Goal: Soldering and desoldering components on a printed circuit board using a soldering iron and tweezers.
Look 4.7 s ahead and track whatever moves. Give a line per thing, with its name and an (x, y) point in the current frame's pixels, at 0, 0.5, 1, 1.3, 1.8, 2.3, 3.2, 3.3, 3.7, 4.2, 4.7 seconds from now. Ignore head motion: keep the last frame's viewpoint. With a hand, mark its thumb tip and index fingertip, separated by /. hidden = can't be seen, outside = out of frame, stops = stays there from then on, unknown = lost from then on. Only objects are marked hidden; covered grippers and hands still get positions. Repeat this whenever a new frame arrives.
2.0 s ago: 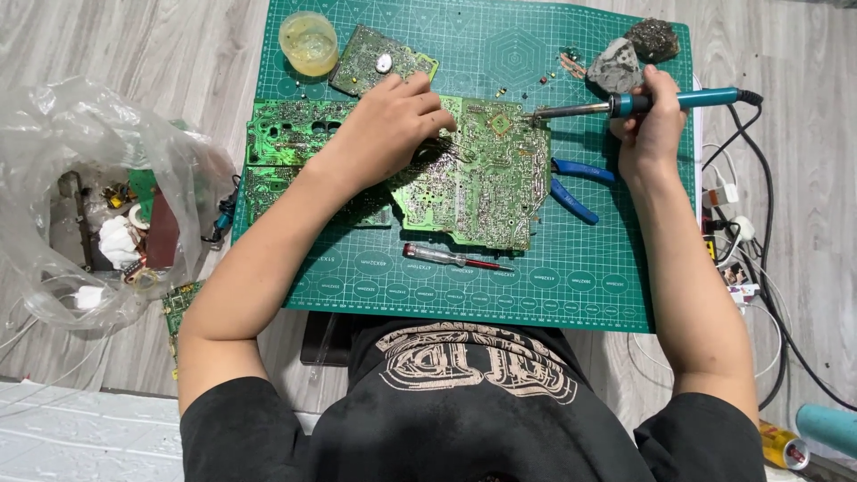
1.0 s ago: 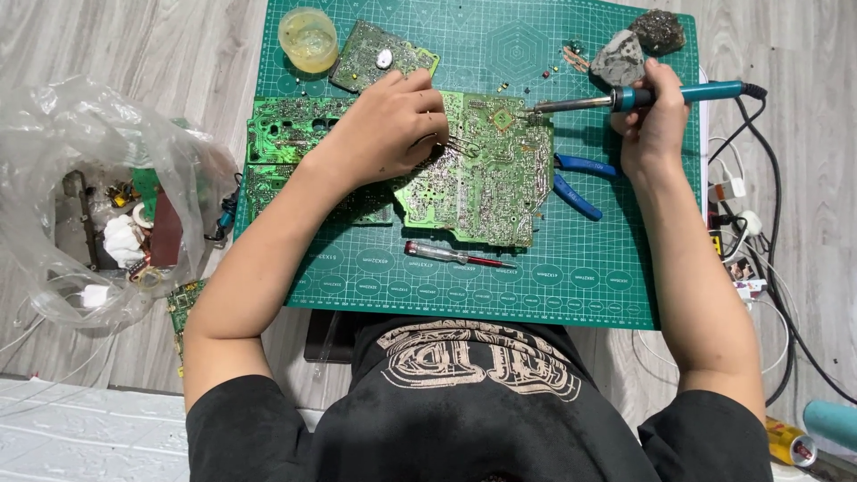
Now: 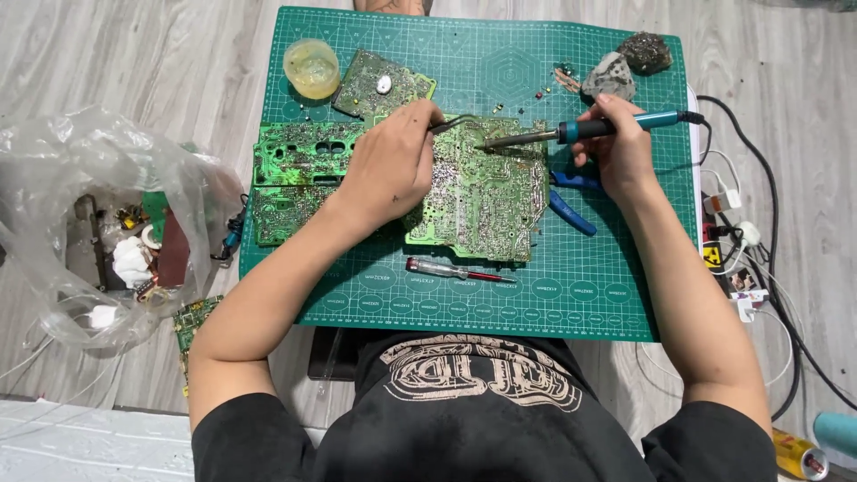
left hand: (425, 131)/(439, 126) (440, 142)/(440, 140) (442, 143)/(436, 145) (442, 147)/(438, 145) (441, 144)/(437, 139) stops
right hand: (602, 95)/(590, 118) (606, 94)/(589, 116) (604, 94)/(592, 112) (600, 94)/(590, 118) (602, 89)/(591, 131) (605, 89)/(592, 130) (605, 92)/(589, 128) (606, 91)/(592, 129) (607, 90)/(593, 127) (609, 89)/(594, 122) (619, 87)/(597, 116)

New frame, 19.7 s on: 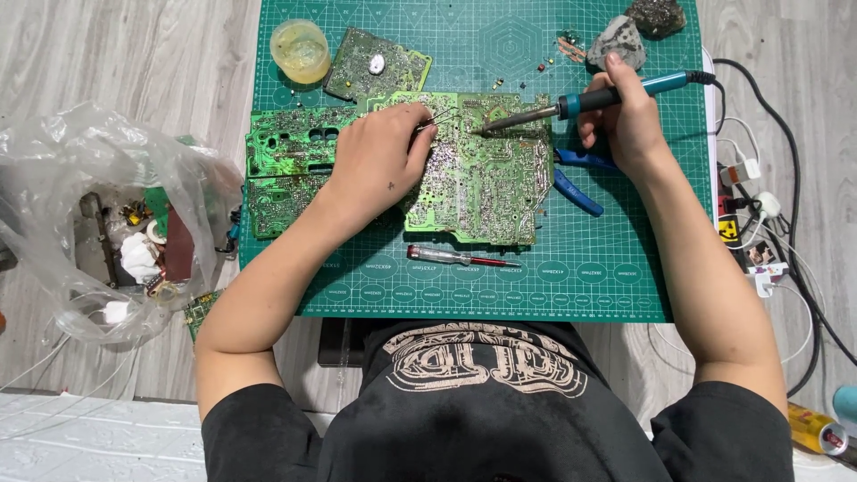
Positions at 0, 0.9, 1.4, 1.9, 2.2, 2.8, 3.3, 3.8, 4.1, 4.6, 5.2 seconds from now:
right hand: (618, 55)/(592, 101) (616, 55)/(593, 99) (617, 55)/(594, 107) (616, 55)/(593, 103) (616, 56)/(590, 104) (613, 57)/(591, 104) (612, 59)/(593, 103) (614, 56)/(594, 100) (611, 61)/(595, 96) (611, 65)/(595, 97) (605, 78)/(589, 98)

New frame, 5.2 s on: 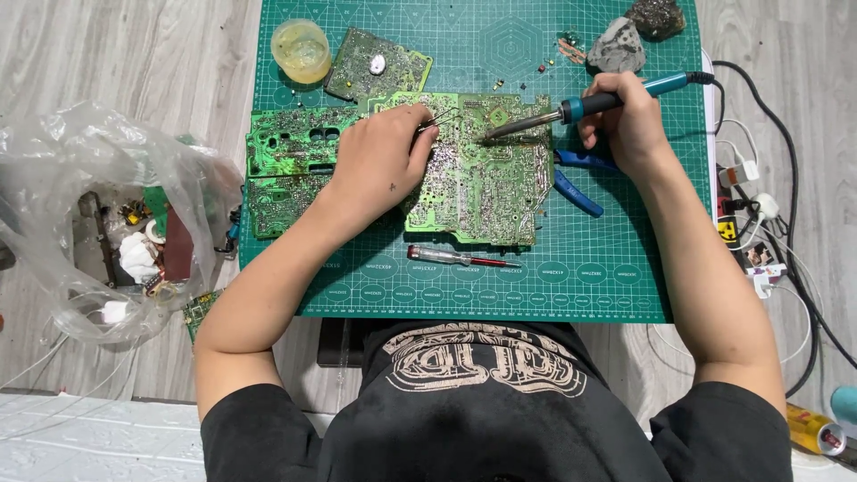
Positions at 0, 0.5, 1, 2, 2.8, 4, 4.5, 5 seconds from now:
right hand: (605, 79)/(589, 99) (610, 68)/(591, 94) (613, 60)/(593, 99) (620, 55)/(592, 99) stops

